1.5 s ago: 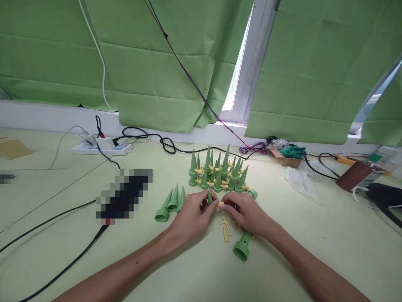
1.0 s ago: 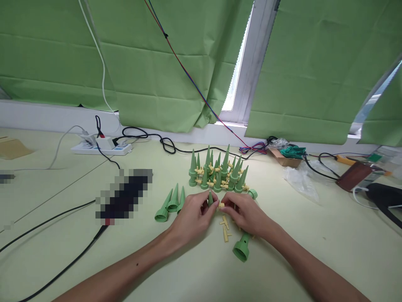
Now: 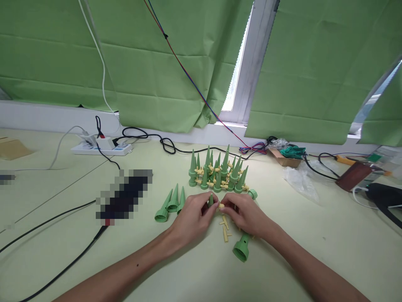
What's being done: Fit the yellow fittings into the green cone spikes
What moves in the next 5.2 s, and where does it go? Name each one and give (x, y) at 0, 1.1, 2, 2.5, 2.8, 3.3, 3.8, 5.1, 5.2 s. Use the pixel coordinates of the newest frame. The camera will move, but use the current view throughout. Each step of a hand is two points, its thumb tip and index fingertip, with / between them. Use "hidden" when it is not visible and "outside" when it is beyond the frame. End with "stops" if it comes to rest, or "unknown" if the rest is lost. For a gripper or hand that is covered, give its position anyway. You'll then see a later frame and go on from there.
left hand: (219, 203)/(218, 209) (218, 203)/(219, 209) (218, 203)/(219, 209) (219, 205)/(219, 212) (219, 205)/(219, 212) (218, 206)/(219, 214) (217, 206)/(220, 211) (219, 203)/(221, 194) (219, 203)/(221, 194)

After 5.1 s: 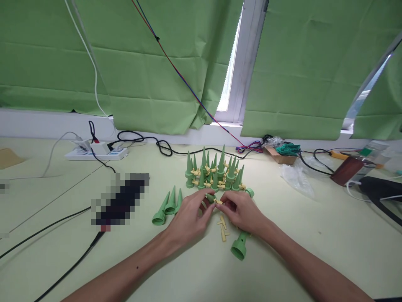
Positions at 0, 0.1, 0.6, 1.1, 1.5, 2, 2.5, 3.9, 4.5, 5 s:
green cone spike: (210, 199) (210, 198) (211, 199) (211, 199) (211, 199) (212, 199) (212, 199) (213, 188) stops
left hand: (214, 204)/(217, 195) (214, 204)/(217, 195) (212, 194)/(215, 193) (214, 192)/(214, 200) (213, 192)/(213, 202) (214, 193)/(212, 203) (212, 193)/(209, 203) (192, 196)/(191, 197) (190, 198)/(190, 201) (181, 203)/(190, 204)
right hand: (218, 204)/(225, 209) (217, 205)/(226, 209) (217, 208)/(215, 205) (217, 212)/(217, 214) (217, 213)/(216, 214) (217, 212)/(218, 214) (216, 210)/(216, 213) (224, 191)/(227, 195) (232, 232)/(232, 231) (244, 264)/(235, 245)

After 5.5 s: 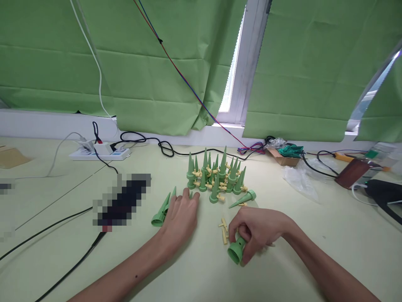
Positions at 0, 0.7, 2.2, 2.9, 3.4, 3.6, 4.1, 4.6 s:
green cone spike: (238, 247) (235, 221) (230, 189) (228, 195) stops
green cone spike: hidden hidden (213, 211) (213, 206) (213, 203) (213, 203) (213, 202) (211, 204)
left hand: (183, 207)/(194, 207) (191, 207)/(198, 204) (213, 208)/(220, 192) (214, 208)/(214, 210) (216, 209)/(219, 210) (218, 209)/(221, 210) (218, 209)/(219, 211) (215, 208)/(214, 209)
right hand: (247, 276)/(237, 250) (241, 241)/(232, 222) (231, 197)/(225, 204) (233, 194)/(224, 190) (232, 196)/(223, 195) (234, 195)/(225, 193) (233, 199)/(225, 201) (233, 202)/(230, 206)

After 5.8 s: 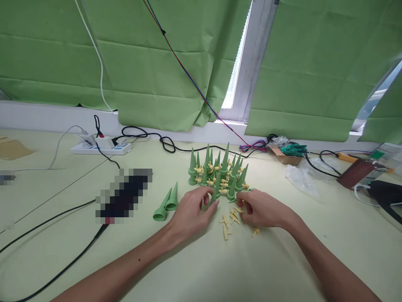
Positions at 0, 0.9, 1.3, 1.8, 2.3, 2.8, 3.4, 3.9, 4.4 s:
yellow valve fitting: (240, 210) (235, 201) (226, 207) (223, 205) (222, 199) (223, 197) (224, 196) (225, 195) (221, 199)
left hand: (216, 201)/(213, 201) (215, 195)/(206, 211) (222, 207)/(218, 216) (221, 206)/(218, 214) (218, 197)/(217, 207) (219, 198)/(217, 207) (214, 192)/(208, 194) (215, 201)/(207, 209) (217, 196)/(206, 208)
right hand: (248, 215)/(245, 211) (236, 204)/(237, 206) (226, 207)/(226, 208) (224, 210)/(225, 209) (224, 202)/(230, 211) (226, 199)/(226, 206) (228, 197)/(226, 202) (229, 194)/(227, 199) (224, 200)/(227, 209)

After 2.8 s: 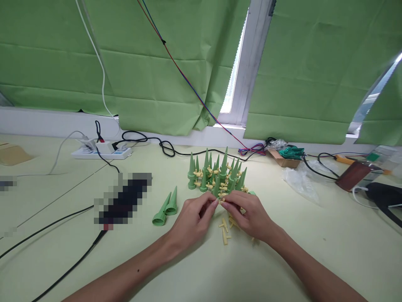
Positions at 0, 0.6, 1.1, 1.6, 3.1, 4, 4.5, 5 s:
green cone spike: hidden (211, 208) (211, 203) (213, 206) (217, 203) (218, 199) (220, 207) (220, 209)
left hand: (218, 202)/(216, 211) (213, 196)/(207, 198) (214, 205)/(206, 213) (216, 200)/(206, 212) (220, 207)/(222, 204) (216, 194)/(215, 197) (221, 198)/(218, 196) (223, 206)/(220, 198)
right hand: (225, 203)/(225, 210) (226, 201)/(225, 206) (228, 198)/(226, 203) (223, 204)/(226, 213) (224, 198)/(229, 211) (226, 194)/(229, 206) stops

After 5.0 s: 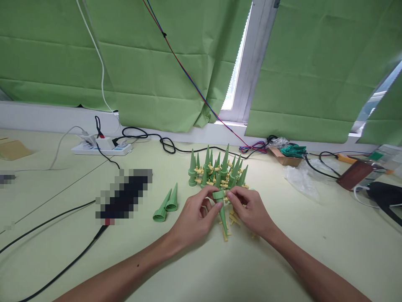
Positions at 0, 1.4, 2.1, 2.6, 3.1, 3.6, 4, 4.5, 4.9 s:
left hand: (223, 203)/(221, 195) (212, 209)/(227, 201) (219, 199)/(217, 211) (221, 193)/(216, 211) (224, 199)/(217, 210) (222, 208)/(213, 215) (221, 209)/(228, 205) (218, 208)/(229, 204) (217, 208)/(231, 205)

